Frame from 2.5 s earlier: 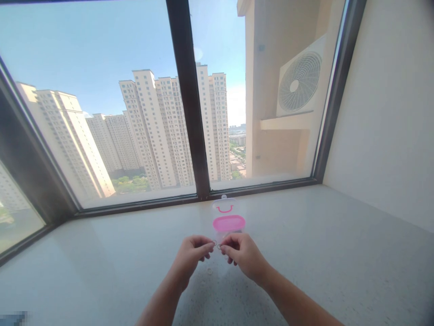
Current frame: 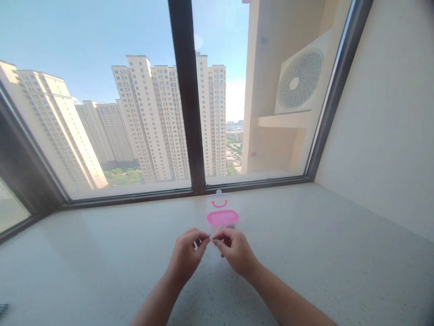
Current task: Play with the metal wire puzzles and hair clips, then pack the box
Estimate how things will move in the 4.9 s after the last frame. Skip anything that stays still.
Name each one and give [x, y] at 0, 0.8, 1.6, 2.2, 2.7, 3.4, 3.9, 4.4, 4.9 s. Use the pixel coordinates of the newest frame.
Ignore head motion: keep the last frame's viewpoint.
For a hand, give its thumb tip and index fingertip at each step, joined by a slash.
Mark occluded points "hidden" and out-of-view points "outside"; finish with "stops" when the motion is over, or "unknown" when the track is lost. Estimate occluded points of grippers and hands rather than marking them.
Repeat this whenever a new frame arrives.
left hand: [208, 240]/[210, 243] [202, 235]/[203, 238] [202, 236]/[203, 240] [203, 236]/[202, 242] [201, 233]/[201, 239] [204, 237]/[205, 238] stops

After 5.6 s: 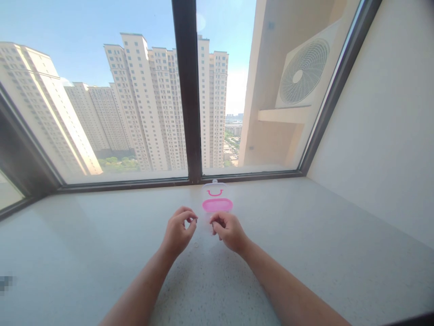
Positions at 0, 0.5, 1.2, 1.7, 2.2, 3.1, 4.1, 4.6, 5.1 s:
metal wire puzzle piece: [212, 223] [211, 224] [210, 225] [208, 226] [208, 226] [209, 222] [215, 215] stops
left hand: [194, 220]/[198, 221] [194, 222]/[198, 221] [193, 222]/[198, 222] [194, 223]/[198, 222] [195, 222]/[198, 222] [199, 217]/[199, 219] [195, 213]/[192, 215] stops
right hand: [215, 226]/[211, 225] [215, 227]/[210, 225] [214, 227]/[210, 226] [212, 228]/[209, 227] [211, 228]/[210, 229] [212, 225]/[210, 224] [218, 215]/[219, 218] stops

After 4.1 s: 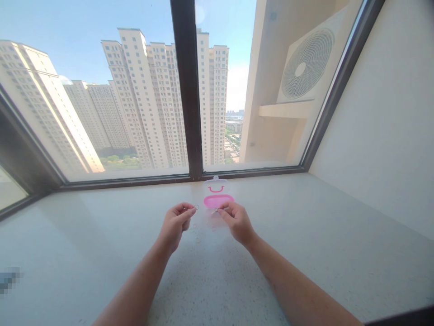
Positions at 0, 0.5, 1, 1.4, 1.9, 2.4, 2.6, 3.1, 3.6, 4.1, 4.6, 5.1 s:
metal wire puzzle piece: [216, 211] [217, 210] [217, 210] [217, 210] [217, 211] [216, 211] [217, 211] [211, 215] [212, 216] [211, 217] [212, 217] [210, 222]
right hand: [220, 211]/[220, 214] [220, 209]/[221, 213] [220, 210]/[221, 213] [220, 209]/[221, 213] [219, 210]/[220, 214] [219, 210]/[220, 214] [219, 211]/[220, 214] [214, 216]/[215, 220] [214, 216]/[214, 220] [214, 218]/[214, 220] [214, 217]/[214, 219] [213, 222]/[214, 224]

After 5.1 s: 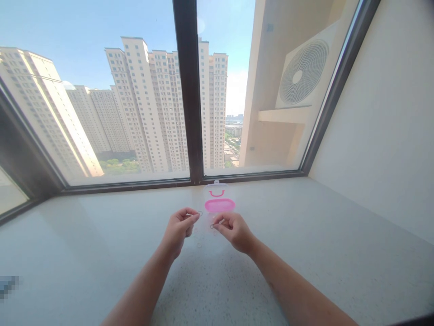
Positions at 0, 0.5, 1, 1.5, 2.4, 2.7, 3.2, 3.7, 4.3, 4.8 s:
metal wire puzzle piece: [200, 214] [201, 214] [201, 214] [200, 213] [200, 213] [200, 213] [200, 213] [197, 211] [189, 206] [182, 203]
metal wire puzzle piece: [212, 226] [212, 228] [213, 226] [212, 224] [212, 222] [213, 222] [213, 221] [215, 218] [226, 206] [229, 202]
left hand: [200, 214]/[197, 217] [200, 215]/[197, 217] [200, 215]/[197, 217] [199, 215]/[196, 217] [199, 214]/[196, 217] [200, 214]/[196, 218] [199, 214]/[195, 217] [196, 212]/[192, 215] [188, 207]/[185, 210] [182, 206]/[181, 209]
right hand: [215, 226]/[216, 228] [214, 228]/[215, 231] [215, 226]/[216, 228] [215, 225]/[215, 227] [215, 224]/[215, 225] [216, 223]/[215, 225] [216, 222]/[216, 225] [219, 219]/[219, 222] [228, 206]/[229, 210] [232, 203]/[234, 206]

